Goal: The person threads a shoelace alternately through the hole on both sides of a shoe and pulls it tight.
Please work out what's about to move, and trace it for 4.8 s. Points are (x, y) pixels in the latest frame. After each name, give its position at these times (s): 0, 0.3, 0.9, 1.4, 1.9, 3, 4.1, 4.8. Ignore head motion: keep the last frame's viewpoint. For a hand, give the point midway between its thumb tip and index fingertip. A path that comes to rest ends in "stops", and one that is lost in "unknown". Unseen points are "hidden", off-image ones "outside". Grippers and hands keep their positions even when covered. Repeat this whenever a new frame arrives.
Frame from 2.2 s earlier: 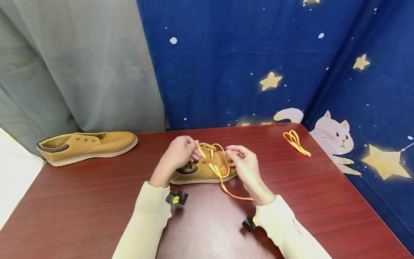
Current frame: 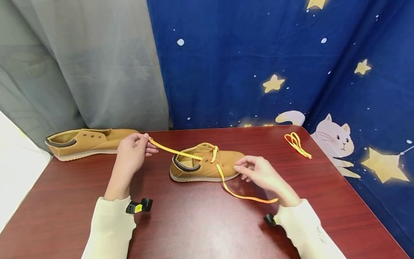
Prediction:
left hand: (146, 136) (149, 137) (151, 139) (152, 143) (154, 149) (162, 150) (201, 148) (201, 147)
right hand: (231, 170) (256, 198) (261, 208) (264, 217) (261, 222) (214, 130) stops

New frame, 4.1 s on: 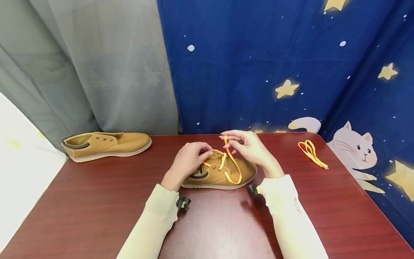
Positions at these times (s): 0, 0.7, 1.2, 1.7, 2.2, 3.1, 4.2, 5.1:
yellow-orange shoelace: (225, 160) (225, 160) (224, 160) (224, 160) (224, 161) (218, 161) (215, 158) (214, 157)
left hand: (208, 153) (209, 152) (209, 151) (208, 156) (212, 157) (200, 158) (159, 162) (146, 170)
right hand: (221, 139) (220, 137) (215, 145) (214, 148) (214, 148) (214, 156) stops

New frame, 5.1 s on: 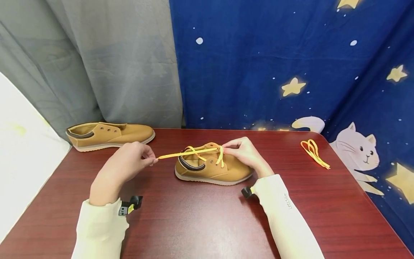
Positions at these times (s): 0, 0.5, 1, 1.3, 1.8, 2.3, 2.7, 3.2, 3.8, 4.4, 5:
left hand: (150, 163) (159, 158) (175, 154) (184, 153) (186, 157) (192, 160) (194, 169) (196, 173) (193, 153) (197, 143) (201, 150)
right hand: (217, 150) (218, 151) (220, 148) (216, 142) (215, 142) (213, 144) (213, 145) (214, 145) (211, 162) stops

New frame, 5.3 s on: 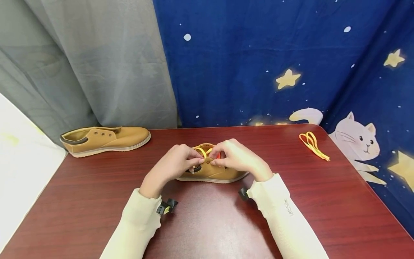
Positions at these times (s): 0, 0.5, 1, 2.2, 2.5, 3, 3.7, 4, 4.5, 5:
left hand: (199, 163) (197, 151) (201, 145) (205, 153) (204, 159) (200, 163) (201, 167) (201, 166) (198, 156) (186, 150)
right hand: (207, 162) (207, 162) (208, 163) (207, 163) (207, 162) (208, 171) (206, 182) (193, 221) (185, 221) (201, 173)

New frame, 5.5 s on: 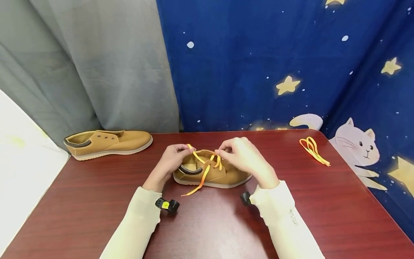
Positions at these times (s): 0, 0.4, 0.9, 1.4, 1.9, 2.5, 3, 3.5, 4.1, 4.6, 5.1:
left hand: (190, 151) (184, 145) (167, 134) (193, 150) (200, 161) (201, 158) (202, 160) (203, 160) (202, 153) stops
right hand: (214, 154) (212, 154) (210, 156) (210, 155) (209, 153) (209, 153) (209, 153) (205, 151) (205, 150) (206, 151) (217, 137)

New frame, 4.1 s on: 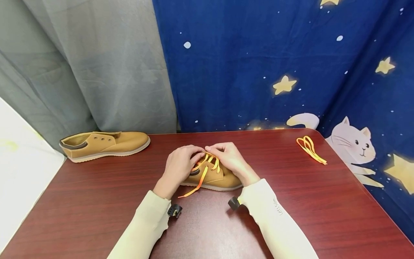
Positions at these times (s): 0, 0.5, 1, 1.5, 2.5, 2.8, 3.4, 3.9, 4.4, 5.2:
tan leather shoe: (211, 173) (211, 174) (211, 173) (212, 174) (210, 173) (210, 172) (211, 165) (204, 154) (197, 143) (193, 142)
yellow-orange shoelace: (210, 161) (210, 161) (210, 160) (211, 158) (212, 161) (211, 160) (212, 154) (206, 144) (199, 133) (198, 131)
left hand: (200, 153) (200, 153) (199, 154) (200, 154) (198, 160) (191, 167) (192, 162) (187, 151) (181, 140) (168, 136)
right hand: (203, 150) (204, 151) (215, 137) (232, 117) (227, 173) (225, 175) (224, 168) (218, 157) (211, 146) (210, 143)

